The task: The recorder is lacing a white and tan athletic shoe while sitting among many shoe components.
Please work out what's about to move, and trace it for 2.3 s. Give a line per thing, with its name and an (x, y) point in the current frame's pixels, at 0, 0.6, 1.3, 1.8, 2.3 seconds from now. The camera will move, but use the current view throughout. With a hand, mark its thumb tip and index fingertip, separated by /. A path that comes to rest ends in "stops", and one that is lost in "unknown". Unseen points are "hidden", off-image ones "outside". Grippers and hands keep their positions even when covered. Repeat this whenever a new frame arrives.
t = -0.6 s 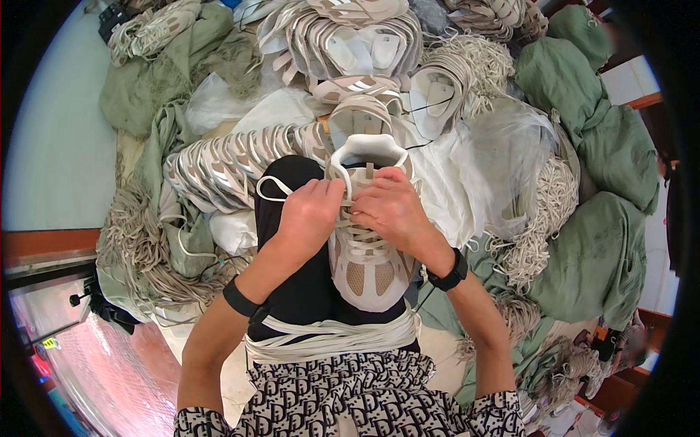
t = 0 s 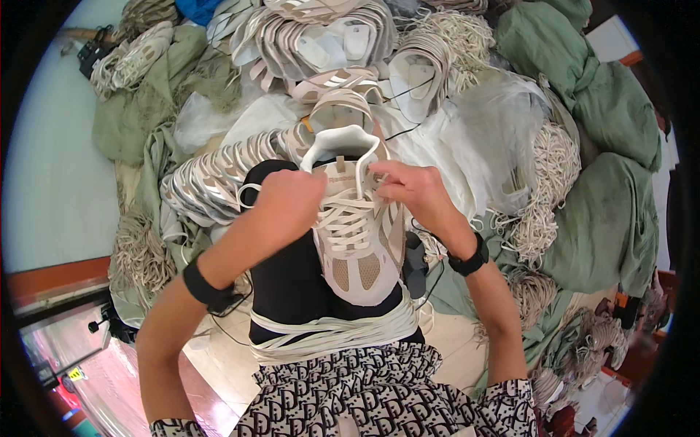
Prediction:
left hand: (309, 194)/(309, 186) (348, 176)/(349, 176) (354, 177)/(361, 180) (354, 181)/(357, 184) (351, 180)/(355, 176)

